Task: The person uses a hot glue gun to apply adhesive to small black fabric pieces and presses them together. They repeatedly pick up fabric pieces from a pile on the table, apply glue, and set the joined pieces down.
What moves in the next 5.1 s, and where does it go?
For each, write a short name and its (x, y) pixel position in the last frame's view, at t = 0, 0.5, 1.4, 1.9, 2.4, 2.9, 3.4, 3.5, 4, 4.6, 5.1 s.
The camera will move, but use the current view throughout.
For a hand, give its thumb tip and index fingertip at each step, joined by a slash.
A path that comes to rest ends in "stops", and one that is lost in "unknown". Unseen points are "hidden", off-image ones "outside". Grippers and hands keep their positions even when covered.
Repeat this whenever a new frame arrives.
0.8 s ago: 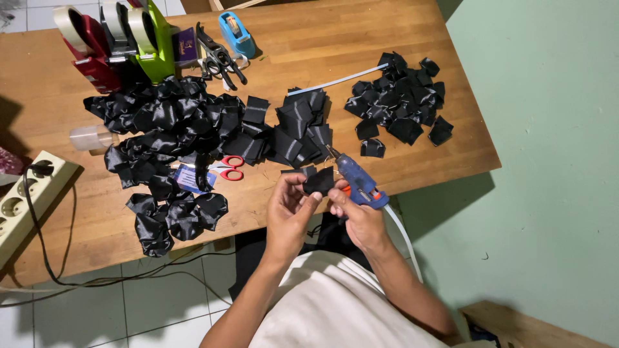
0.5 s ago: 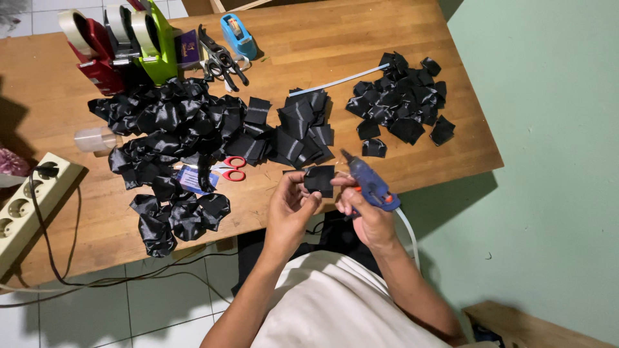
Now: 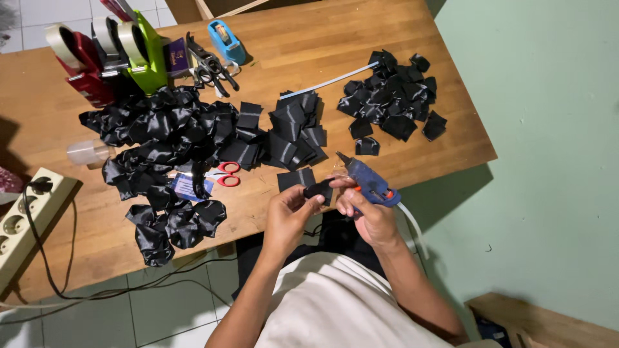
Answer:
blue hot glue gun: (368, 180) (382, 180) (368, 148) (374, 146) (371, 143) (372, 142) (371, 144) (370, 143) stops
folded black fabric piece: (319, 191) (327, 181) (346, 144) (344, 124) stops
black fabric rectangle with gray stripe: (296, 179) (296, 179) (296, 179) (296, 179) (296, 179) (296, 179) (296, 179) (296, 179) (295, 183) (283, 188) (284, 188)
left hand: (323, 198)/(320, 199) (297, 184)/(297, 179) (257, 188)/(263, 202) (270, 188)/(269, 209) (269, 188)/(270, 210) (267, 188)/(268, 204) (269, 188)/(268, 189) (273, 186)/(266, 186) (282, 189)/(275, 189) (268, 190)/(267, 180) (268, 190)/(265, 172)
right hand: (345, 192)/(340, 183) (361, 187)/(354, 176) (355, 150)/(348, 147) (357, 152)/(350, 150) (350, 156)/(354, 152) stops

